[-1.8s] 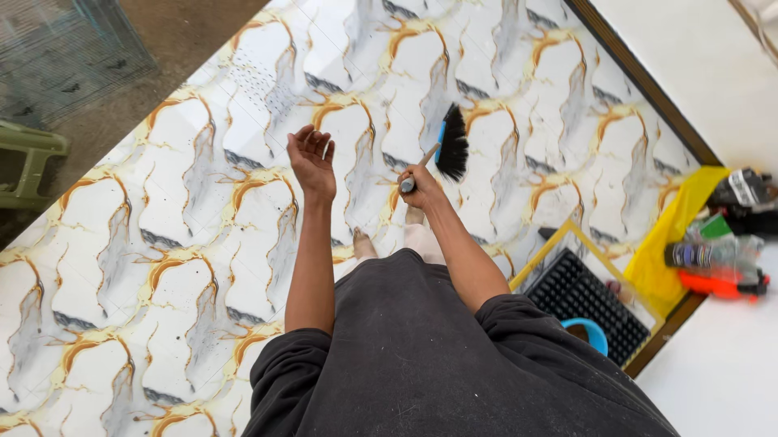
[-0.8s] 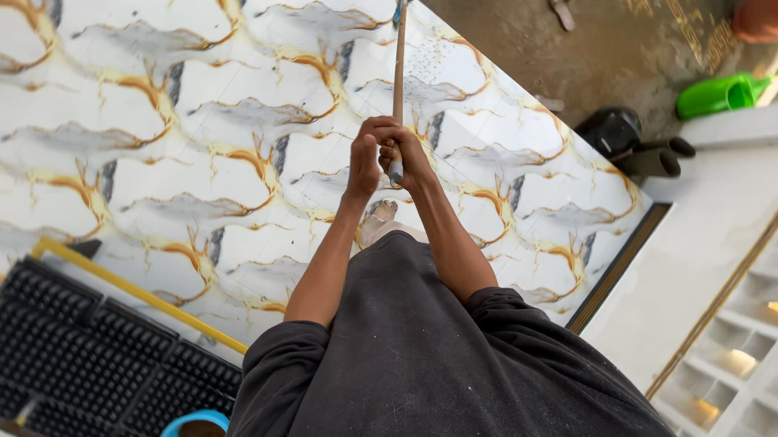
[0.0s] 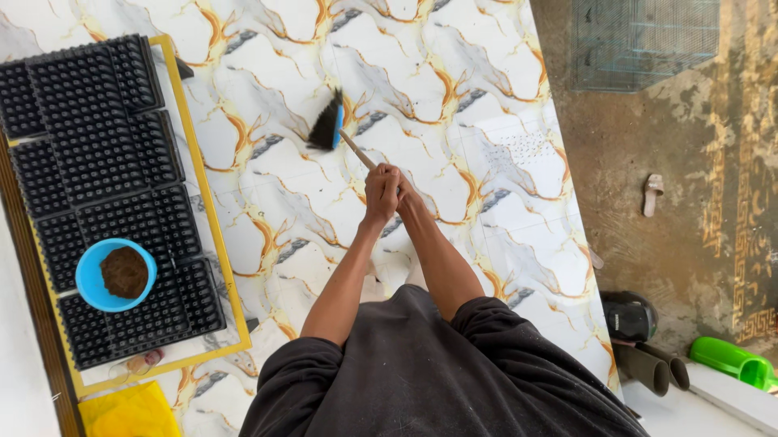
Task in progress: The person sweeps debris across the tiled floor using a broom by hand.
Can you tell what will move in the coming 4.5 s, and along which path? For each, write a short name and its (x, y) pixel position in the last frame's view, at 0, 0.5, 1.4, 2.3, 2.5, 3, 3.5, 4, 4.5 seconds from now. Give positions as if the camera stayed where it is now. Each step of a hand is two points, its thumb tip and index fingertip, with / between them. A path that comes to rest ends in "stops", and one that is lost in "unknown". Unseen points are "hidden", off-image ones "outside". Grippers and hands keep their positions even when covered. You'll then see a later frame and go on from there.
broom with blue head and black bristles: (349, 142) (481, 115) (363, 50) (592, 9) (549, 15) (457, 98) (649, 104) (641, 81) (610, 75)
left hand: (394, 168)/(397, 193) (463, 138)/(462, 163) (318, 55)/(340, 57) (423, 4)/(439, 8) (426, 22)/(442, 25) (411, 136)/(428, 134) (529, 108)/(544, 108) (572, 107)/(586, 107) (538, 73)/(552, 71)
right hand: (375, 177)/(375, 183) (457, 139)/(460, 149) (410, 79)/(410, 84) (556, 48)/(557, 46) (549, 40)/(553, 47) (495, 113)/(503, 117) (653, 132)/(657, 130) (661, 110)/(667, 113) (615, 85)/(621, 85)

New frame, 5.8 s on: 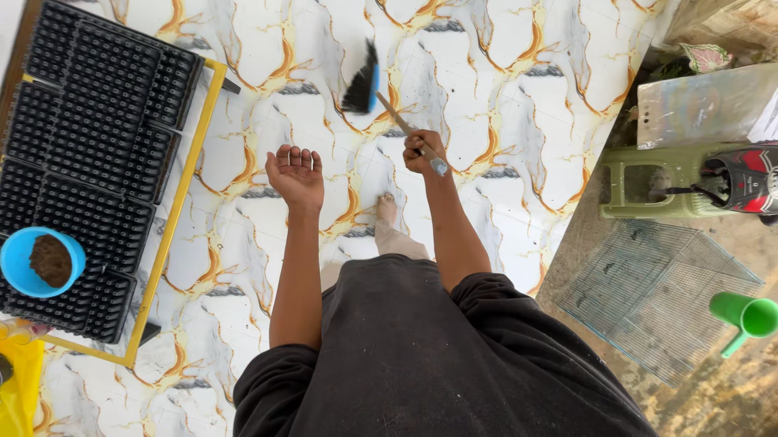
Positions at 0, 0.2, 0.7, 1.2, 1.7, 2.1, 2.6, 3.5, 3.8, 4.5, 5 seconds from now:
broom with blue head and black bristles: (387, 107) (448, 114) (451, 19) (450, 60) (489, 80) (420, 62) (472, 202) (420, 238) (498, 275) (621, 244) (519, 89)
left hand: (269, 155)/(286, 155) (290, 111)/(306, 111) (335, 10)/(350, 18) outside outside (377, 18)/(392, 28) (388, 142)/(401, 151) (361, 232)/(375, 240) (455, 234)/(468, 243) (512, 197)/(526, 204) (510, 75)/(522, 88)
right hand: (413, 132)/(419, 135) (447, 128)/(454, 128) (442, 47)/(446, 56) (451, 106)/(453, 113) (458, 108)/(461, 114) (434, 119)/(438, 129) (475, 241)/(479, 247) (444, 280)/(449, 287) (522, 311)/(526, 316) (600, 264)/(604, 270) (539, 128)/(545, 135)

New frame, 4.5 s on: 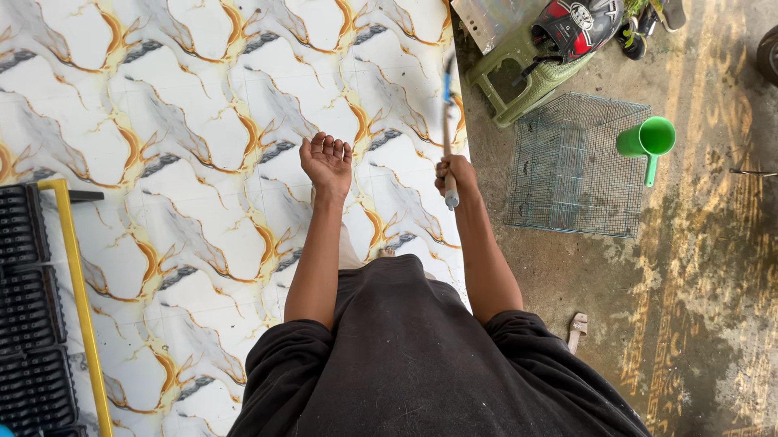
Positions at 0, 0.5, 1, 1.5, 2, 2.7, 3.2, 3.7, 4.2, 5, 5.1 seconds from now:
broom with blue head and black bristles: (446, 131) (281, 46) (451, 84) outside outside outside outside outside outside outside outside
left hand: (304, 140)/(321, 140) (235, 35)/(254, 40) (262, 1)/(278, 10) outside outside outside outside outside outside outside outside
right hand: (443, 159)/(447, 162) (323, 70)/(330, 73) (440, 91)/(436, 93) outside outside outside outside outside outside outside outside

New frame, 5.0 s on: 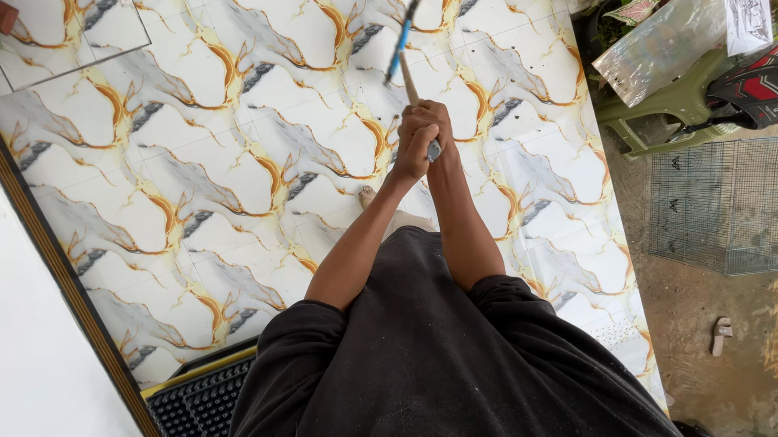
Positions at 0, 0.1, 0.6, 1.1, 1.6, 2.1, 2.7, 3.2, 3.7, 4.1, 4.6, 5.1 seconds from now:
broom with blue head and black bristles: (407, 78) (381, 92) (414, 183) (523, 191) (406, 253) (462, 221) (498, 213) (472, 217) (653, 161) (693, 144) (496, 13) (489, 8)
left hand: (431, 130)/(430, 147) (425, 148)/(427, 155) (451, 217)/(447, 231) (535, 239)/(529, 255) (476, 255)/(480, 260) (476, 249)/(479, 263) (401, 263)/(420, 257) (428, 228)/(443, 220) (569, 157)/(584, 151) (571, 111)/(586, 103) outside outside
right hand: (411, 121)/(415, 115) (403, 138)/(402, 126) (418, 202)/(422, 206) (492, 217)/(499, 222) (432, 235)/(436, 246) (455, 224)/(457, 229) (487, 232)/(487, 235) (502, 232)/(493, 234) (642, 176)/(645, 180) (659, 140)/(660, 141) (530, 25)/(536, 32) (522, 32)/(532, 38)

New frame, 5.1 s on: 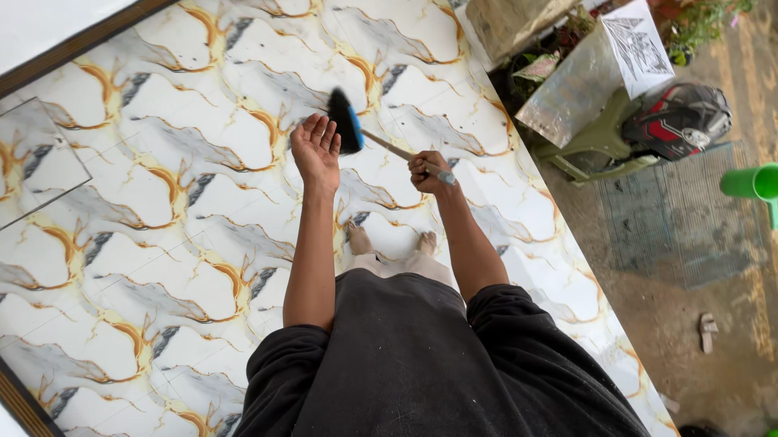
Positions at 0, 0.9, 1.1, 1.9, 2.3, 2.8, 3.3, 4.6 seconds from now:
broom with blue head and black bristles: (378, 141) (453, 97) (358, 86) outside outside outside outside outside
left hand: (299, 127)/(315, 118) (349, 112)/(364, 103) (291, 131)/(306, 118) outside/(26, 97) outside outside outside outside/(33, 2)
right hand: (414, 155)/(424, 160) (465, 107)/(472, 112) (388, 104)/(394, 109) (96, 109)/(101, 117) (16, 59)/(12, 67) outside (35, 29)/(38, 37) (119, 22)/(117, 30)

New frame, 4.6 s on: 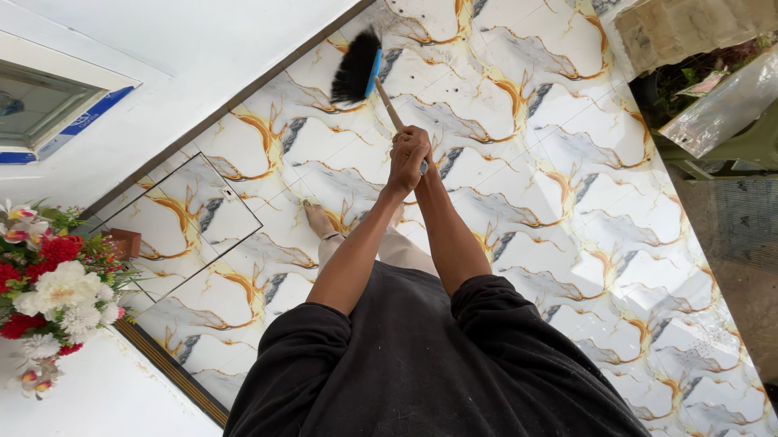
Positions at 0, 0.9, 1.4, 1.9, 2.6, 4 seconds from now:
broom with blue head and black bristles: (384, 98) (321, 198) (483, 170) (436, 120) (405, 28) (515, 106)
left hand: (425, 145)/(427, 166) (361, 212)/(369, 236) (434, 185)/(436, 210) (494, 144)/(490, 174) (448, 68)/(442, 87) (511, 107)/(506, 137)
right hand: (402, 130)/(402, 139) (357, 194)/(358, 202) (431, 179)/(440, 176) (453, 127)/(456, 142) (418, 88)/(417, 96) (485, 109)/(486, 118)

